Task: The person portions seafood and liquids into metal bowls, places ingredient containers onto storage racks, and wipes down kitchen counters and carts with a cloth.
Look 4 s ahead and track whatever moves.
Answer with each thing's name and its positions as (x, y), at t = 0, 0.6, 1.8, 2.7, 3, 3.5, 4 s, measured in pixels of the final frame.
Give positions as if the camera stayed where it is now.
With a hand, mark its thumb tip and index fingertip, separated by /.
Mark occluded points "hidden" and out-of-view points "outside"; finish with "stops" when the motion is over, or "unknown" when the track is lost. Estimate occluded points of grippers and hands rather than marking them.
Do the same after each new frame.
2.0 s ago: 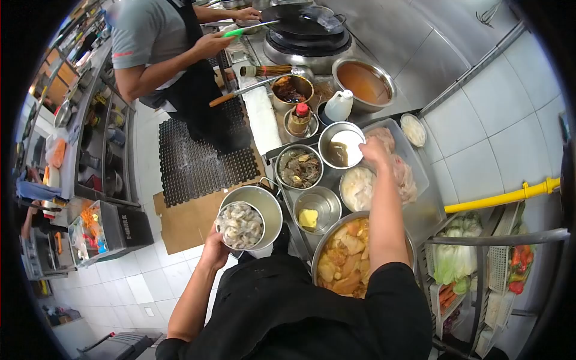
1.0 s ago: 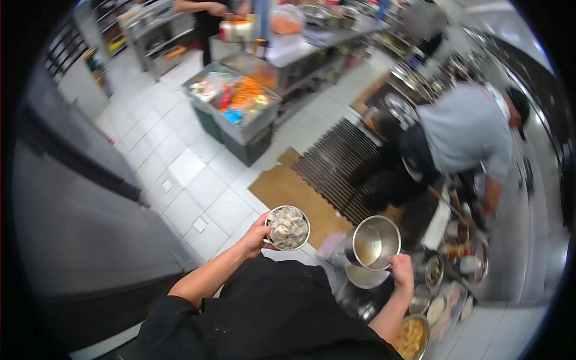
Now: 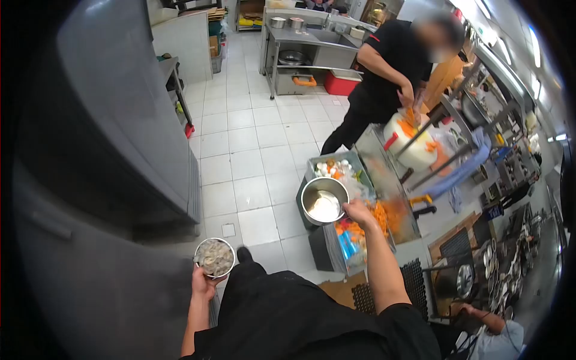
steel container of peeled shrimp: (214, 257) (215, 123) (279, 36) (295, 31) (295, 30) (300, 22) (299, 24)
steel pot with brownish liquid: (324, 201) (313, 144) (321, 44) (327, 47) (325, 47) stops
left hand: (206, 266)/(208, 253) (207, 124)/(212, 121) (275, 36)/(277, 37) (293, 29)/(292, 31) (291, 26)/(288, 29) (303, 24)/(298, 20) (301, 25)/(298, 23)
right hand: (343, 207)/(341, 212) (322, 150)/(321, 155) (326, 46)/(325, 49) (326, 48)/(325, 50) (321, 47)/(320, 49) (298, 27)/(297, 22) (311, 29)/(313, 29)

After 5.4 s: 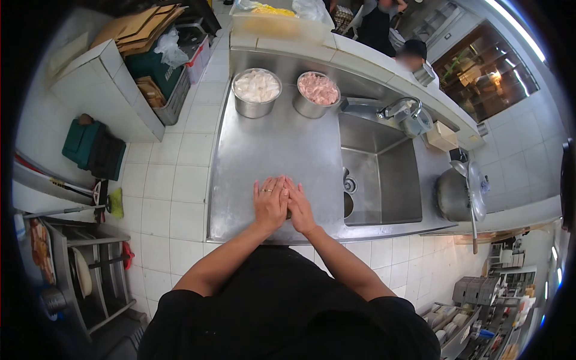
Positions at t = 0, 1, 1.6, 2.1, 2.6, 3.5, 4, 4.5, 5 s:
steel container of peeled shrimp: (284, 207) (290, 205) (290, 202) (311, 216) (421, 287) (435, 330) (456, 313) (469, 308) (473, 309)
left hand: (285, 190)/(283, 177) (291, 218)/(299, 195) (294, 209)/(295, 186) (299, 192)/(311, 190) (420, 250)/(422, 238) (424, 261)/(420, 257) (440, 274)/(437, 269) (458, 271)/(456, 267) (483, 271)/(481, 269)
right hand: (290, 198)/(287, 181) (297, 211)/(298, 204) (305, 202)/(305, 198) (324, 223)/(324, 230) (421, 296)/(416, 300) (434, 333)/(432, 333) (454, 318)/(454, 318) (468, 311)/(467, 311) (473, 311)/(472, 310)

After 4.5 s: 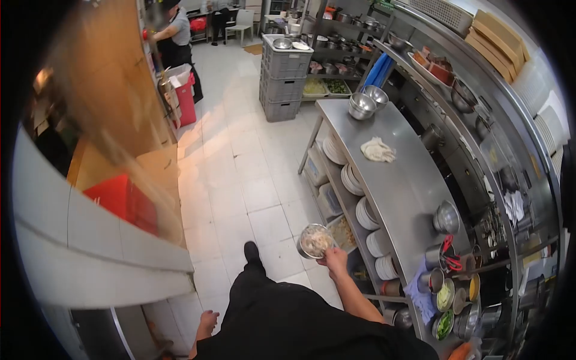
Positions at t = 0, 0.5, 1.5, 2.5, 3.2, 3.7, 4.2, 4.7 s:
steel container of peeled shrimp: (315, 241) (321, 172) (315, 72) (363, 78) (366, 78) (363, 74) (354, 69) (354, 71)
small steel container of red meat: hidden hidden hidden (357, 53) (353, 69) stops
left hand: (218, 313)/(212, 308) (219, 155)/(217, 153) (251, 107)/(249, 109) (353, 68)/(353, 70) (354, 71)/(352, 74) (352, 68)/(351, 71) (344, 70)/(343, 71) (338, 76)/(335, 78)
right hand: (325, 249)/(322, 251) (328, 181)/(325, 183) (321, 75)/(320, 75) (365, 80)/(364, 80) (370, 78)/(370, 78) (367, 74)/(368, 76) (358, 70)/(357, 71) (359, 72)/(359, 74)

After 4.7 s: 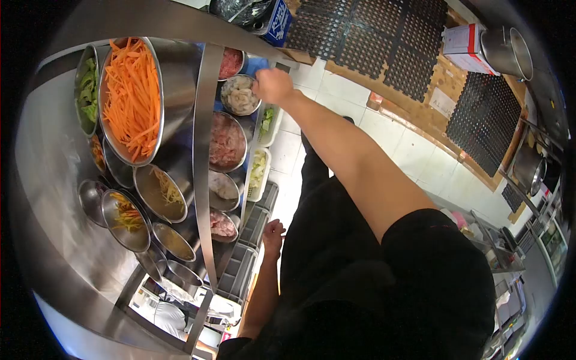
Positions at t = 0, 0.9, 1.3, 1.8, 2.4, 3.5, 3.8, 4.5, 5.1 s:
steel container of chopped red chili: (183, 275) (183, 275) (183, 275) (183, 275) (183, 275) (184, 275) (179, 271) (258, 330) (367, 348)
left hand: (281, 223)/(278, 220) (278, 219)/(275, 214) (259, 243)/(261, 241) (264, 252)/(266, 250) (292, 279)/(291, 273) (188, 284)/(194, 273) (183, 280)/(190, 269) (250, 334)/(255, 328) (363, 347)/(360, 346)
right hand: (258, 87)/(262, 84) (429, 181)/(427, 181) (399, 244)/(394, 240) (372, 267)/(372, 266) (368, 282)/(370, 277) (355, 302)/(355, 298) (353, 308)/(355, 303) (342, 340)/(342, 335) (406, 329)/(416, 329)

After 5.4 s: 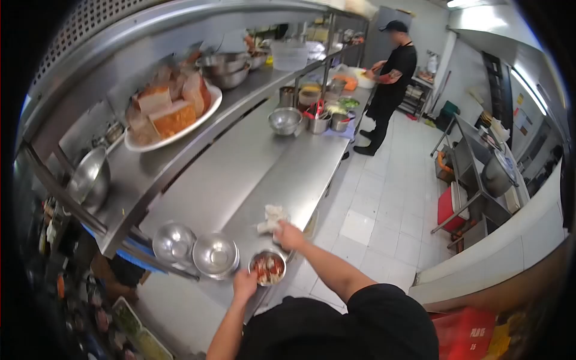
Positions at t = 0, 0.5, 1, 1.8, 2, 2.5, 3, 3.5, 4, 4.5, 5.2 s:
steel container of chopped red chili: (267, 267) (267, 248) (270, 243) (266, 248) (270, 253) (267, 241) (213, 270) (129, 341) (89, 341) (87, 340) (91, 343)
white wiping cloth: (274, 220) (296, 231) (283, 231) (278, 234) (295, 262) (280, 228) (274, 216) (268, 228) stops
left hand: (254, 271)/(251, 276) (273, 262)/(258, 257) (258, 249)/(254, 245) (263, 258)/(254, 258) (262, 262)/(258, 265) (249, 246)/(249, 251) (199, 285)/(201, 289) (133, 354)/(135, 351) (94, 349)/(97, 349) stops
right hand: (274, 230)/(278, 218) (303, 223)/(297, 224) (270, 232)/(276, 227) (276, 241)/(281, 239) (282, 243)/(284, 241) (282, 217)/(262, 228) (280, 201)/(267, 206) (190, 271)/(180, 252) (135, 255)/(144, 258) (129, 257)/(140, 262) (136, 252)/(144, 253)

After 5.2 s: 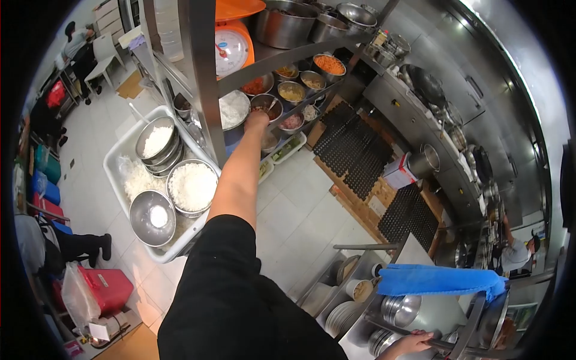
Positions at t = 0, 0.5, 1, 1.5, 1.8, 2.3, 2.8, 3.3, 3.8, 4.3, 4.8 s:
white wiping cloth: outside outside outside (393, 356) (333, 344) (195, 213) (185, 99) (194, 131) (200, 179) (272, 100) (261, 100)
left hand: (260, 114)/(259, 118) (265, 111)/(265, 113) (289, 170)/(279, 162) (293, 310)/(295, 300) (311, 329)/(309, 319) (189, 209)/(193, 193) (179, 100)/(180, 94) (190, 122)/(188, 120) (200, 158)/(205, 163) (248, 176)/(240, 171) (227, 212)/(224, 211)
right hand: (433, 333)/(428, 333) (433, 334)/(428, 334) (418, 338)/(425, 336) (378, 357)/(386, 356) (334, 352)/(338, 346) (304, 284)/(304, 273) (295, 270)/(297, 267) (297, 243)/(297, 241) (258, 179)/(252, 165) (276, 92)/(271, 87) (250, 83)/(247, 83)

